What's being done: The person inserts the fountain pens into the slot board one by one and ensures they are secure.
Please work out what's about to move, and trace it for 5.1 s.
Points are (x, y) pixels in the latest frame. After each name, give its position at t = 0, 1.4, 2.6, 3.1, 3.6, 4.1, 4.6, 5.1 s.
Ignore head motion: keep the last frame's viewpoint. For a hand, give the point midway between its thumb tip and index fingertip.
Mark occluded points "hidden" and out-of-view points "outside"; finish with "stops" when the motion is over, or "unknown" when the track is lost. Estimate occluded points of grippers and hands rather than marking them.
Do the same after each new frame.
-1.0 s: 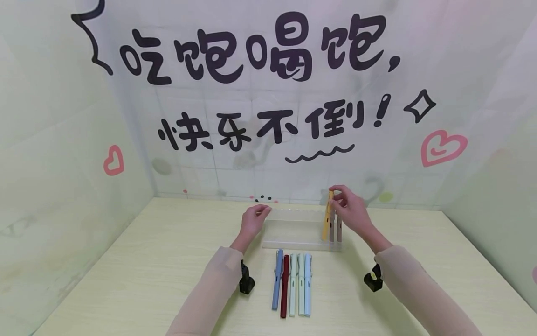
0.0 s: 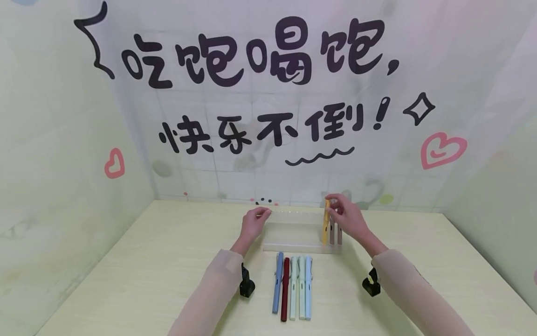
right hand: (319, 204) (317, 205) (317, 225) (311, 240) (305, 253) (300, 256) (297, 261) (298, 263)

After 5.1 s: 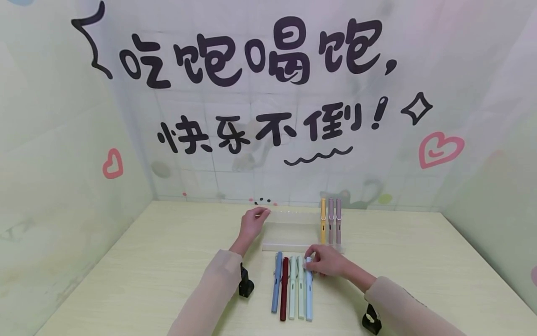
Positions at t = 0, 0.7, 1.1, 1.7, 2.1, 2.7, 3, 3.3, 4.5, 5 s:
light blue fountain pen: (309, 287) (318, 287) (317, 285) (317, 283) (316, 280) (322, 264) (322, 253) (323, 243) (322, 219) (320, 219)
right hand: (297, 262) (302, 259) (304, 258) (303, 253) (303, 251) (308, 235) (310, 225) (312, 215) (315, 196) (312, 198)

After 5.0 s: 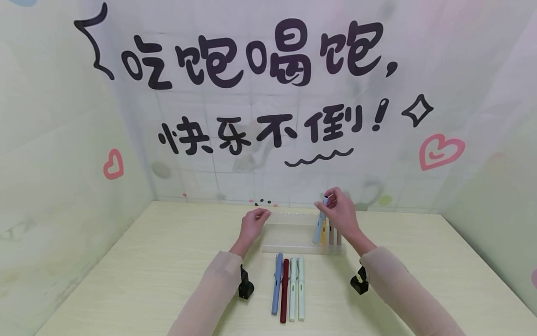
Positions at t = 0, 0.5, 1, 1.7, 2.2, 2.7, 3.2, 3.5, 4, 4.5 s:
right hand: (313, 200) (310, 204) (307, 205) (311, 207) (309, 206) (309, 206) (310, 205) (311, 208) (312, 219) (308, 230)

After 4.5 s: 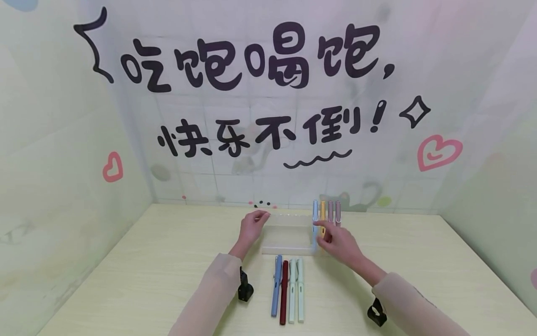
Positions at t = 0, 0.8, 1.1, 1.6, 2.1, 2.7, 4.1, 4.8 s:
pale green fountain pen: (300, 290) (300, 290) (300, 290) (300, 290) (301, 290) (301, 290) (310, 288) (308, 277)
right hand: (308, 231) (302, 250) (299, 256) (294, 261) (287, 264) (291, 267) (295, 258) (296, 246)

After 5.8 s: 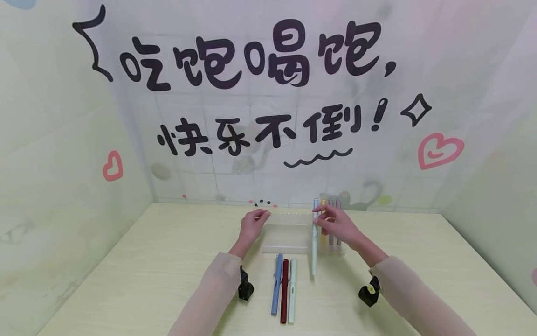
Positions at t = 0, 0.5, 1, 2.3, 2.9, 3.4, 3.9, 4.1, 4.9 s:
pale green fountain pen: (315, 245) (317, 232) (317, 225) (313, 222) (309, 223) stops
right hand: (306, 217) (309, 207) (313, 198) (308, 201) (301, 203) (301, 203) (301, 204) (302, 204) (304, 208)

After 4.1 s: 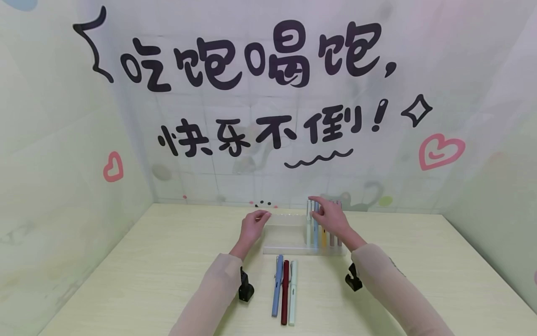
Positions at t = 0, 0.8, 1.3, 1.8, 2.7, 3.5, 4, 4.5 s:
right hand: (302, 204) (305, 208) (303, 220) (299, 235) (287, 256) (281, 266) (283, 267) (286, 264)

